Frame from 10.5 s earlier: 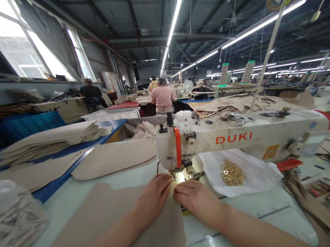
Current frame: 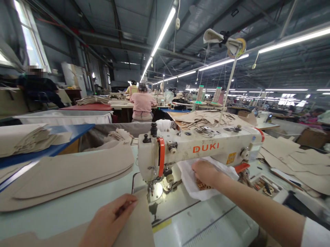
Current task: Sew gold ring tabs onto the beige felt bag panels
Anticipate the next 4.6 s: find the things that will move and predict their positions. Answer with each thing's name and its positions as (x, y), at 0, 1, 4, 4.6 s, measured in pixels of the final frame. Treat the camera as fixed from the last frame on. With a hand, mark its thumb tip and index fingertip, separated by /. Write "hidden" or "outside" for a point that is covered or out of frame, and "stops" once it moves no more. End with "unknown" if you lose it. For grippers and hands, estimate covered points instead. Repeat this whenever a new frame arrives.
beige felt bag panel: (82, 237) outside stops
small gold ring: hidden (149, 211) hidden (136, 223)
small beige fabric tab: hidden (140, 218) (135, 210) (139, 218)
left hand: (134, 204)/(137, 208) (136, 222)/(138, 231) (135, 211)/(135, 212) (133, 225)/(132, 223)
right hand: (191, 169)/(194, 171) (155, 212)/(148, 203) (139, 208)/(142, 208) (138, 234)/(139, 224)

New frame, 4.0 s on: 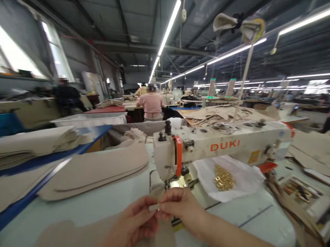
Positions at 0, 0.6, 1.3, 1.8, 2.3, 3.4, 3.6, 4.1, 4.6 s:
beige felt bag panel: (103, 235) (103, 235) (103, 235) (103, 235) outside outside outside outside outside
small gold ring: hidden (156, 220) (159, 214) (159, 215) (160, 209) hidden hidden hidden hidden
small beige fabric tab: (154, 207) (158, 215) (158, 210) (157, 211) (166, 208) (162, 201) hidden hidden hidden
left hand: (154, 209)/(154, 208) (152, 222)/(152, 220) (159, 215)/(152, 212) (155, 214)/(150, 214) (149, 213)/(155, 206) (158, 211)/(163, 218) (158, 211)/(161, 218) (158, 211)/(163, 217) (159, 209)/(164, 216)
right hand: (158, 206)/(160, 206) (159, 231)/(159, 221) (161, 214)/(164, 218) (163, 214)/(163, 217) (165, 210)/(167, 211) (164, 208)/(167, 212) (171, 208)/(170, 215) (169, 242)/(172, 240) (165, 242)/(169, 242)

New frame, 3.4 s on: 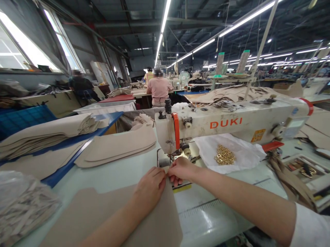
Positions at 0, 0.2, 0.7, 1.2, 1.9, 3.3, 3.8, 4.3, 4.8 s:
beige felt bag panel: (117, 214) (118, 212) (118, 205) (121, 194) (122, 195) (137, 173) (139, 170) (134, 179) (135, 181)
left hand: (163, 177)/(167, 182) (163, 177)/(166, 182) (163, 177)/(167, 182) (164, 175)/(168, 181) (166, 175)/(168, 181) (171, 163)/(176, 167) (171, 162)/(175, 166) (170, 165)/(175, 166) (169, 171)/(176, 167)
right hand: (169, 176)/(170, 178) (174, 176)/(173, 180) (172, 197)/(175, 197) (169, 198)/(173, 198) (169, 197)/(170, 196) (177, 178)/(175, 175) (178, 176)/(175, 174) (176, 180)/(175, 178) (176, 183)/(177, 182)

